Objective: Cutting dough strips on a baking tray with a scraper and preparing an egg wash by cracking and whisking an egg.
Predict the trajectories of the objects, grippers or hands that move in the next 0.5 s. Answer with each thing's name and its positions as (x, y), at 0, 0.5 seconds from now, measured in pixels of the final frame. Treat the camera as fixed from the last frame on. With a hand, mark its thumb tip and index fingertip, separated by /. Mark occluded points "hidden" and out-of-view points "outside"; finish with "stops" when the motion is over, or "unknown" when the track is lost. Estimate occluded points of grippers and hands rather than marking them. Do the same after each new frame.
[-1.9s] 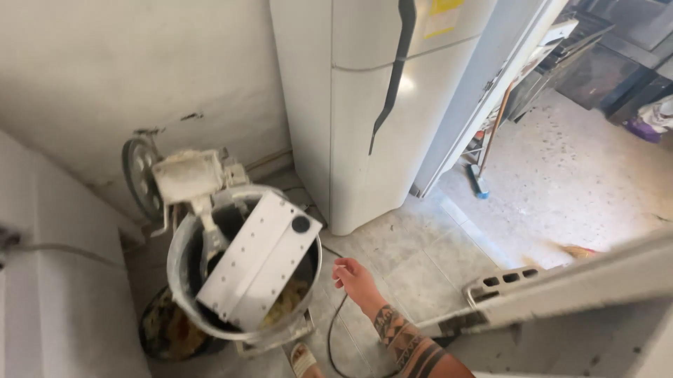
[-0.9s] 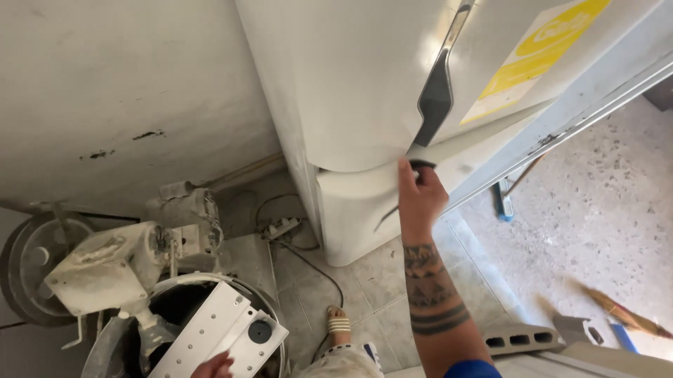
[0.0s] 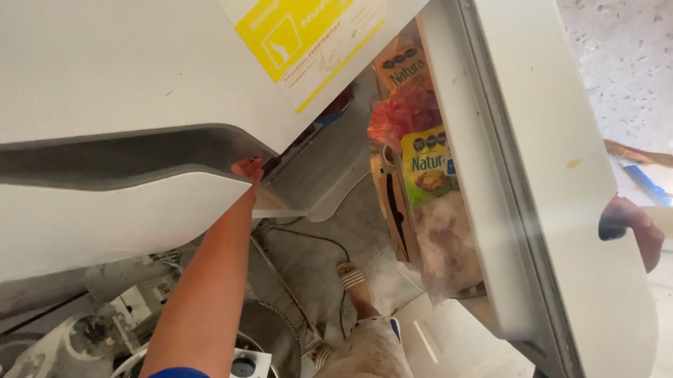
left hand: (234, 159)/(245, 157) (261, 175)/(257, 169)

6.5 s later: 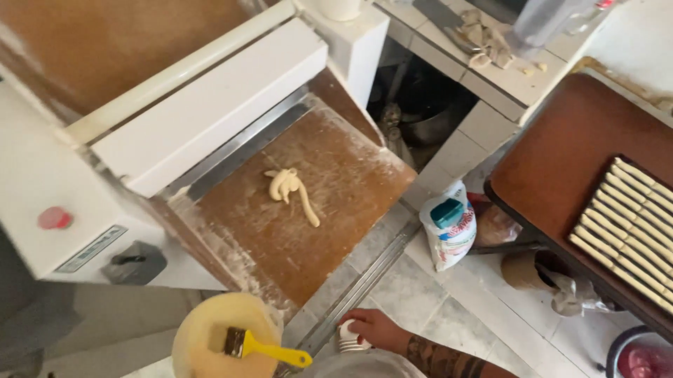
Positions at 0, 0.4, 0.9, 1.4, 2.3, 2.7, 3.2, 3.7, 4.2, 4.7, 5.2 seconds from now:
round cream plastic bowl: hidden (334, 231) (354, 198) stops
yellow-handled pastry brush: hidden (359, 236) (375, 200) (380, 197) stops
white egg: hidden hidden (429, 210) (380, 163) (353, 185) (354, 183) (354, 185) (350, 180) (348, 180) (348, 168) (352, 171)
right hand: (351, 326)/(341, 327) (421, 278)/(418, 276) (425, 215)/(429, 205) (383, 170)/(374, 158) (358, 190)/(343, 176) (357, 190)/(342, 178) (357, 191)/(342, 181) (354, 187)/(338, 176) (355, 187)/(339, 178) (352, 180)/(333, 168) (355, 180)/(341, 169)

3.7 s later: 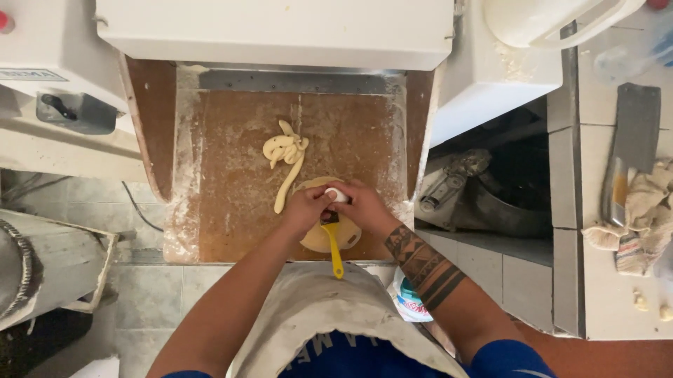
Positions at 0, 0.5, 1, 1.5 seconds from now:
left hand: (335, 194)/(330, 188) (333, 195)/(328, 187) (335, 187)/(332, 184) (309, 190)/(302, 183)

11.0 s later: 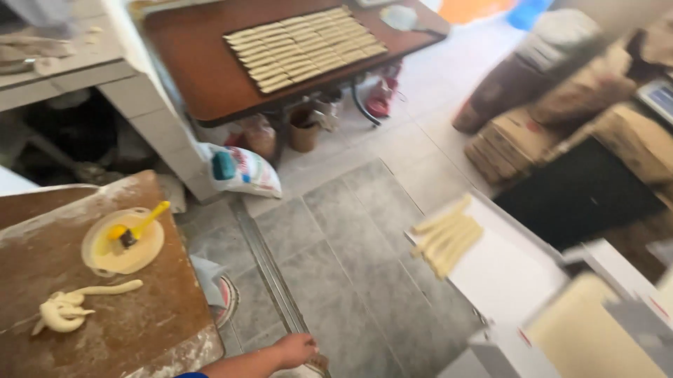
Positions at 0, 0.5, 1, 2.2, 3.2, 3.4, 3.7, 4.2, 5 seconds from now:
yellow-handled pastry brush: (143, 225) (143, 225) (143, 225) (118, 213) (119, 220) (120, 221) (122, 213) (117, 211) (132, 222)
left hand: (315, 349)/(311, 349) (288, 291)/(283, 291) (171, 276)/(170, 284) (118, 264)/(112, 274) stops

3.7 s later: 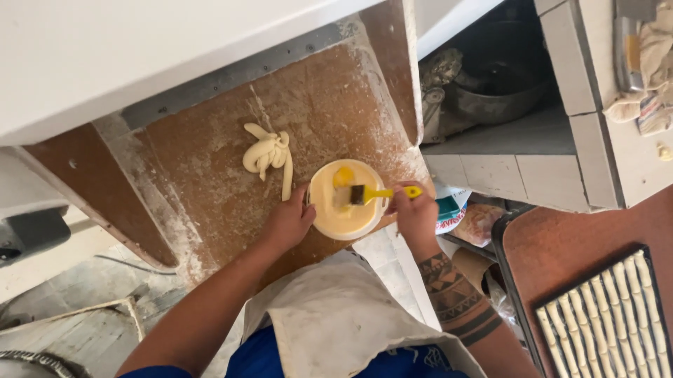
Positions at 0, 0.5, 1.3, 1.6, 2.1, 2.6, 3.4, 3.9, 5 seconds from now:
yellow-handled pastry brush: (377, 194) (380, 185) (366, 199) (382, 194) (382, 186) (382, 188) (381, 197) (391, 189) (372, 198)
left hand: (311, 206)/(306, 185) (312, 206)/(306, 185) (312, 205)/(307, 185) (312, 205)/(308, 186) (303, 203)/(294, 184) (253, 173)/(227, 155) stops

